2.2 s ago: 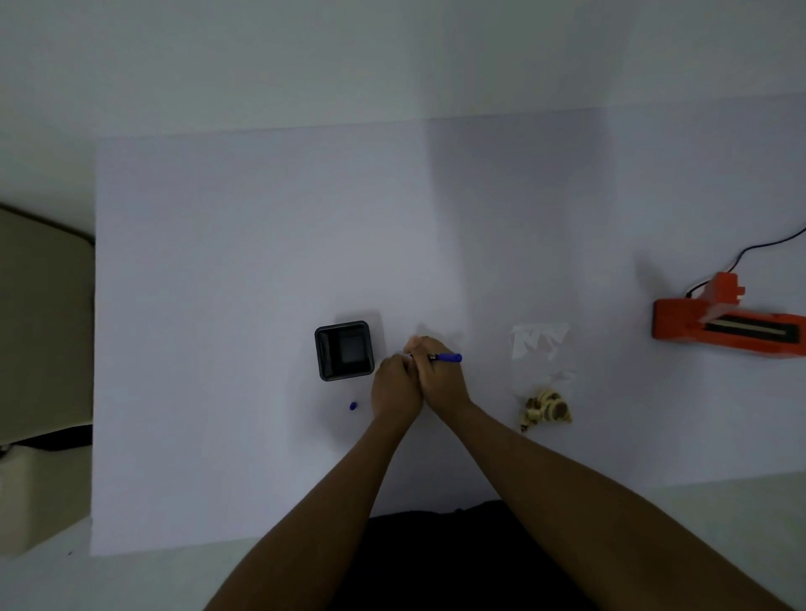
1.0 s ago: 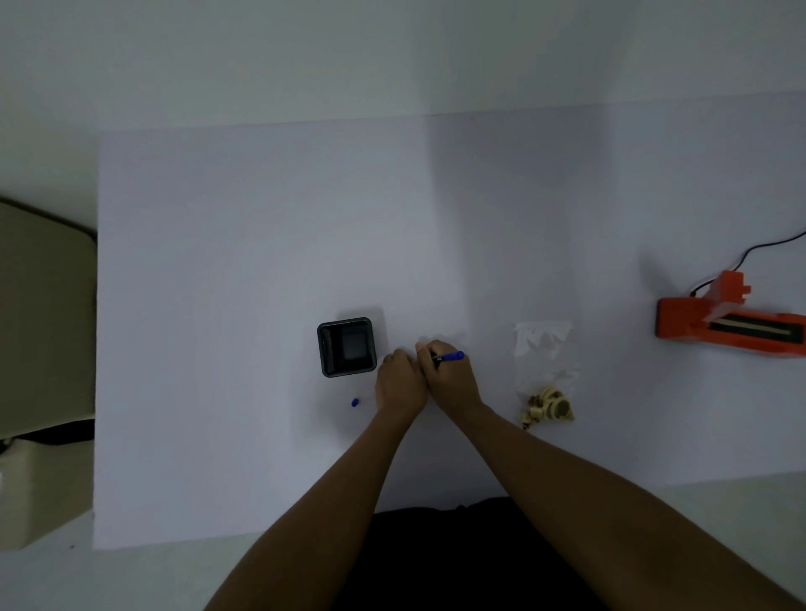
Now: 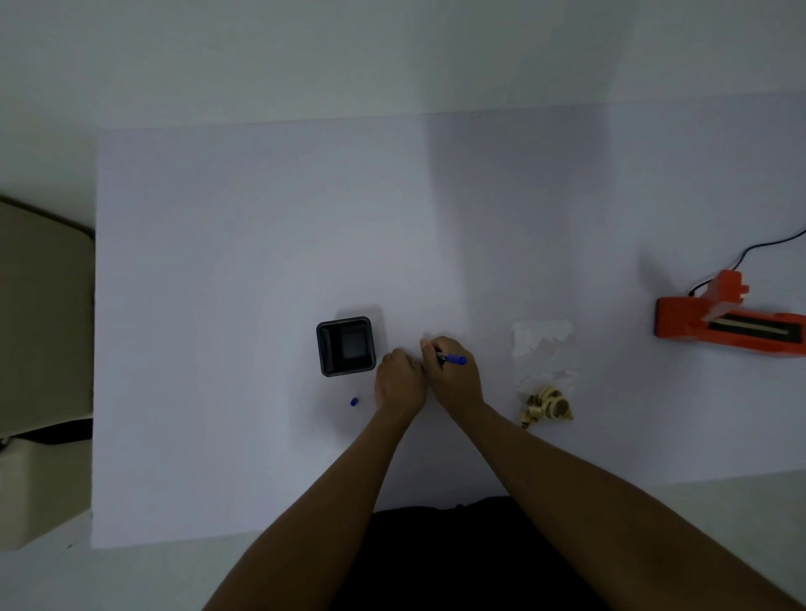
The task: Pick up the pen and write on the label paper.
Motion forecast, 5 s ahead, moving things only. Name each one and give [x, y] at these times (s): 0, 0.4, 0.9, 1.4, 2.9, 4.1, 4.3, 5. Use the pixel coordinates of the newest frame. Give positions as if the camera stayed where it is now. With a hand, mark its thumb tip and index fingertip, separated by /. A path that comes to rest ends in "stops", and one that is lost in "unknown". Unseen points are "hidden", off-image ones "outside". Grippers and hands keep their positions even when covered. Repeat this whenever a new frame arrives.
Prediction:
blue pen: [446, 358] [454, 353] [446, 364] [451, 363] [448, 373] [449, 377] [452, 377] [447, 370]
right hand: [426, 342]/[431, 364] [438, 340]/[443, 365] [427, 351]/[430, 373] [432, 347]/[436, 368] [430, 357]/[431, 375] [436, 361]/[437, 378] [438, 360]/[440, 378] [428, 353]/[429, 367]

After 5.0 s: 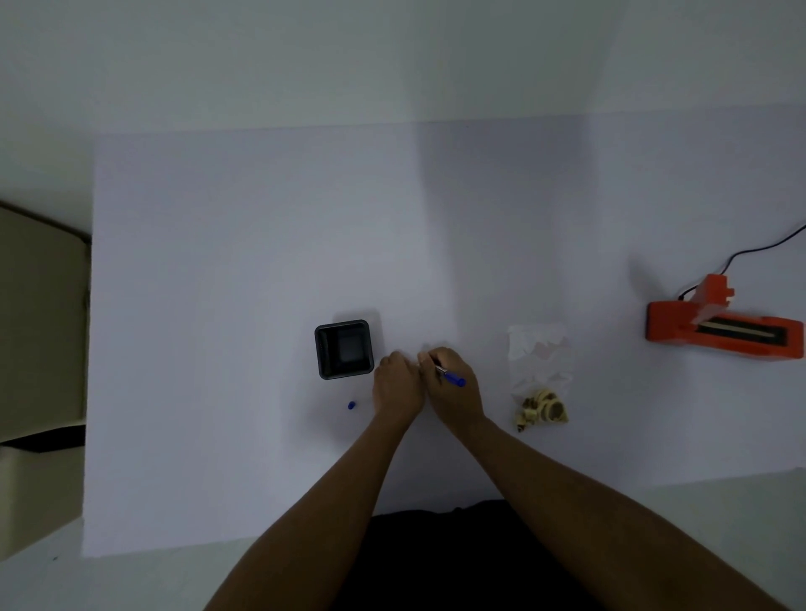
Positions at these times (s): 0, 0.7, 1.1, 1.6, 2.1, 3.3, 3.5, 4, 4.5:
blue pen: [445, 373] [456, 396] [441, 405] [433, 414] [439, 395] [444, 385] [440, 373] [410, 347] [307, 350]
blue pen cap: [351, 406] [351, 406] [351, 406] [356, 403] [361, 399] [380, 395] [378, 388] [346, 363] [285, 338]
left hand: [409, 362]/[409, 373] [373, 405]/[375, 414] [403, 410]/[406, 427] [369, 405]/[355, 394] [345, 400]/[357, 402] [361, 400]/[378, 396] [361, 390]/[380, 390] [327, 359]/[348, 366] [265, 320]/[267, 339]
right hand: [425, 356]/[427, 370] [429, 379]/[430, 395] [411, 396]/[414, 413] [400, 405]/[403, 421] [406, 382]/[394, 403] [427, 363]/[398, 397] [423, 350]/[393, 384] [378, 322]/[354, 357] [393, 333]/[387, 359]

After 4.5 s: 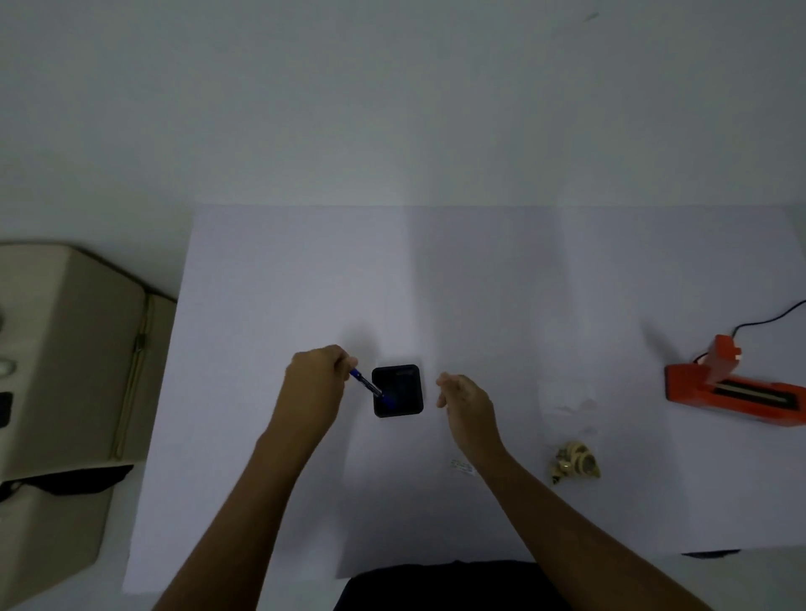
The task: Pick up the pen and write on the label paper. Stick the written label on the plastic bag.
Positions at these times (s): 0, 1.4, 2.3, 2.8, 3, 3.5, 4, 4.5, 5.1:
blue pen: [371, 387] [386, 296] stops
blue pen cap: [355, 374] [376, 281] stops
black mesh pen holder: [397, 391] [393, 302] stops
small white label: [463, 467] [463, 467] [473, 473] [475, 469] [476, 469] [474, 470] [410, 453] [419, 439] [542, 430]
left hand: [344, 357]/[343, 373] [394, 327]/[370, 305] [471, 478]/[465, 460] [469, 473]/[466, 460] [470, 473]/[466, 460] [469, 474]/[468, 469] [402, 450]/[404, 469] [418, 446]/[415, 442] [514, 428]/[499, 409]
right hand: [446, 376]/[438, 401] [436, 328]/[432, 331] [480, 469]/[477, 462] [479, 473]/[477, 467] [476, 474]/[475, 467] [471, 470]/[471, 463] [446, 466]/[446, 459] [433, 436]/[422, 447] [536, 433]/[526, 432]

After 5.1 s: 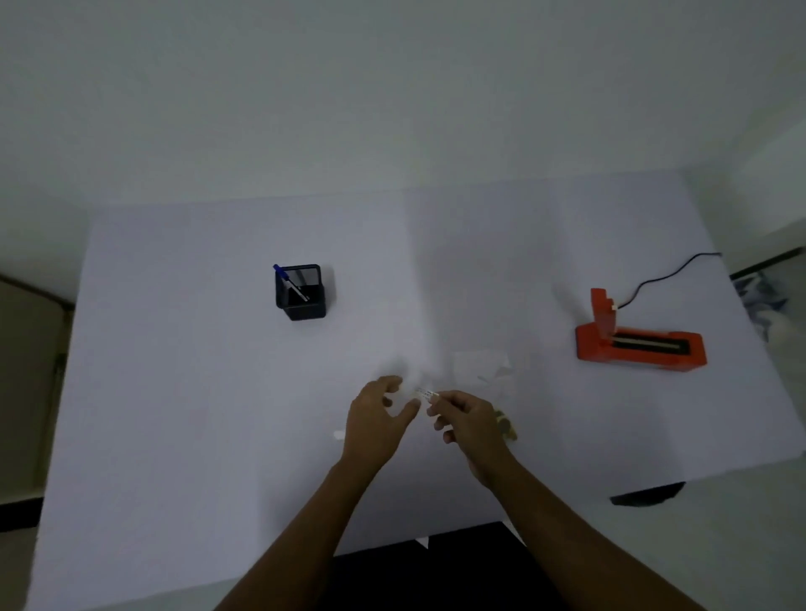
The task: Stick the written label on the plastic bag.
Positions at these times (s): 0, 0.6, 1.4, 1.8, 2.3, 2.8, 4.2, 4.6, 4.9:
small white label: [429, 396] [492, 387] [486, 389] [487, 391] [486, 392] hidden [492, 393] stops
left hand: [415, 398]/[403, 382] [485, 400]/[478, 395] [474, 389]/[473, 401] [476, 387]/[475, 397] [476, 386]/[476, 396] [484, 387]/[467, 388] [479, 385]/[468, 390] [467, 386]/[466, 390] [462, 401]/[453, 403]
right hand: [436, 401]/[428, 402] [500, 394]/[499, 400] [490, 391]/[494, 398] [492, 393]/[496, 399] [493, 396]/[501, 404] [486, 386]/[518, 399] [501, 391]/[513, 397] [500, 391]/[512, 396] [524, 400]/[525, 412]

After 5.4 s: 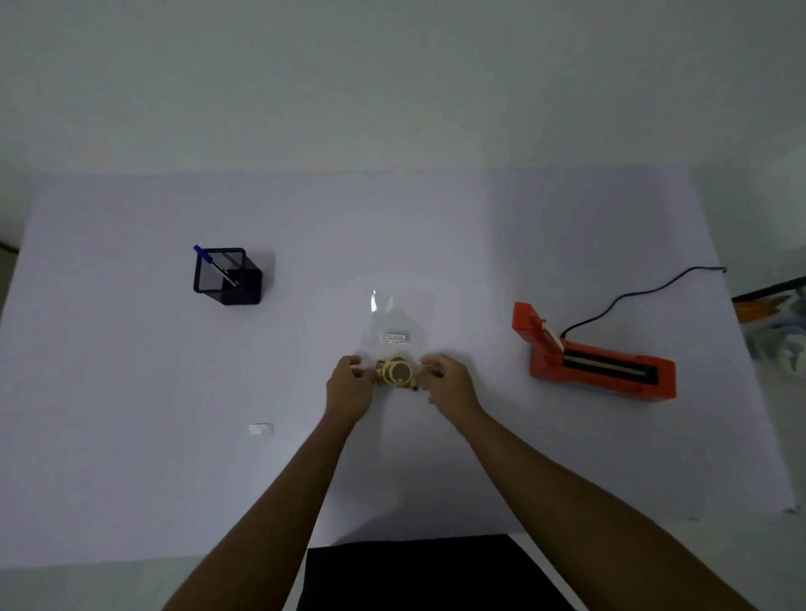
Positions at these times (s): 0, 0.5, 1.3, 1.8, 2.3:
small white label: [395, 338] [378, 300] stops
clear plastic bag with brass parts: [397, 345] [381, 309] stops
orange heat sealer: [601, 368] [601, 368] [593, 365] [573, 360] [562, 298]
left hand: [369, 373]/[362, 365] [358, 337]/[353, 335] [535, 351]/[529, 322] [601, 344]/[562, 341] [597, 272]/[560, 290]
right hand: [424, 378]/[420, 368] [406, 342]/[411, 325] [613, 428]/[608, 410] [660, 390]/[664, 379] [647, 319]/[640, 324]

